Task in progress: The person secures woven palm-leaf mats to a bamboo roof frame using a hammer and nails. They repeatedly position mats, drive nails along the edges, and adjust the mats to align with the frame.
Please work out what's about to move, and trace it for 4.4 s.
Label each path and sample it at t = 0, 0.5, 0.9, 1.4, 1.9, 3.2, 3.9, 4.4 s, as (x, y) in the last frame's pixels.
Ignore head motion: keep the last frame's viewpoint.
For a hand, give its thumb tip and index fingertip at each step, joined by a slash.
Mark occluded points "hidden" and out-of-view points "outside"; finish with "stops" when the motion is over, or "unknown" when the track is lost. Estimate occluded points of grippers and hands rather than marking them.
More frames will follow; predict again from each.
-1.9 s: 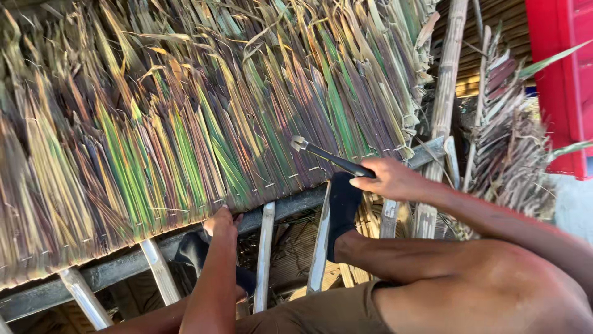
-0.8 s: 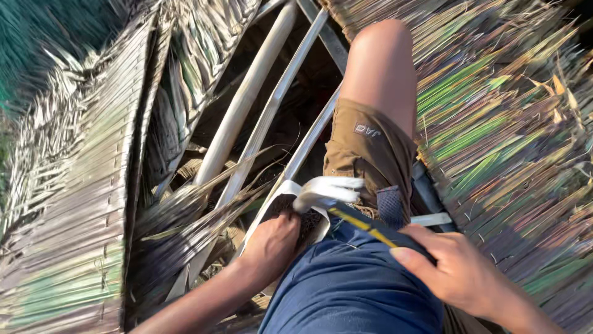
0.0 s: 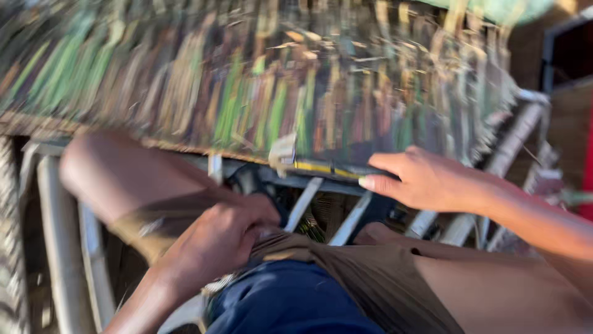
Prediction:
claw hammer with black and yellow handle: (332, 171) (478, 188) (473, 213) (465, 209) (471, 189) (463, 205) (485, 222) (452, 195)
small metal nail: hidden (444, 180) (443, 196) (441, 196) (440, 197) hidden hidden hidden
left hand: (267, 231)/(268, 228) (442, 177)/(447, 176) (441, 196)/(443, 194) (441, 196)/(443, 194) (439, 195)/(441, 193) (399, 195)/(399, 196) (397, 197)/(398, 198) (408, 163)/(414, 165)
right hand: (363, 185)/(375, 178) (477, 202)/(473, 215) (468, 224)/(461, 236) (462, 223)/(457, 234) (454, 200)/(456, 204) (460, 213)/(452, 224) (470, 216)/(460, 222) (448, 206)/(446, 221)

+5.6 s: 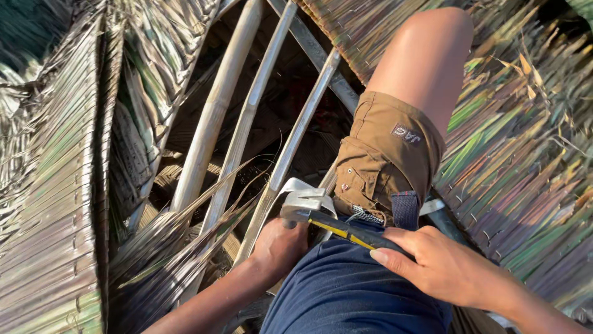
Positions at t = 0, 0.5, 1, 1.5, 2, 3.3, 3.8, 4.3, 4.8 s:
claw hammer with black and yellow handle: (345, 231) (380, 223) (523, 222) (481, 219) (474, 226) (461, 227) (469, 225) (516, 233) (457, 226)
small metal nail: hidden hidden (554, 158) (458, 190) (453, 198) hidden hidden hidden hidden
left hand: (302, 232)/(305, 225) (304, 241)/(302, 241) (553, 146)/(554, 157) (458, 187)/(459, 185) (446, 198)/(450, 197) (422, 178)/(405, 175) (425, 174)/(413, 170) (412, 169)/(400, 173) (419, 174)/(409, 173)
right hand: (370, 254)/(377, 241) (412, 248)/(426, 251) (517, 234)/(504, 250) (476, 236)/(467, 245) (467, 245)/(456, 254) (457, 244)/(445, 252) (466, 244)/(453, 254) (499, 242)/(483, 243) (458, 242)/(452, 249)

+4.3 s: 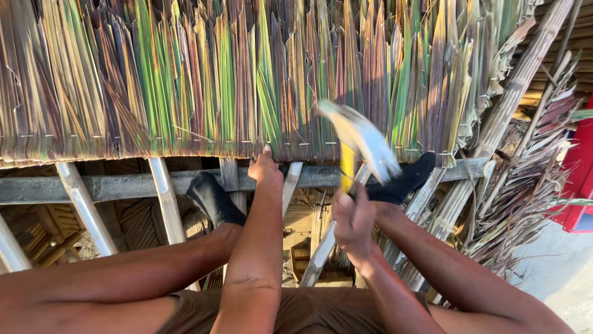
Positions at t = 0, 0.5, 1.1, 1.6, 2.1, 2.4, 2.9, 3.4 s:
claw hammer with black and yellow handle: (348, 162) (319, 179) outside outside outside (121, 150) (174, 145) (168, 144)
left hand: (258, 147)/(260, 152) (265, 147)/(262, 150) outside outside outside (1, 154)/(16, 153) (144, 145)/(143, 141) (140, 147)/(139, 142)
right hand: (337, 196)/(336, 195) (328, 197)/(335, 200) outside outside outside (148, 179)/(179, 182) (189, 165)/(209, 168) (180, 166)/(195, 167)

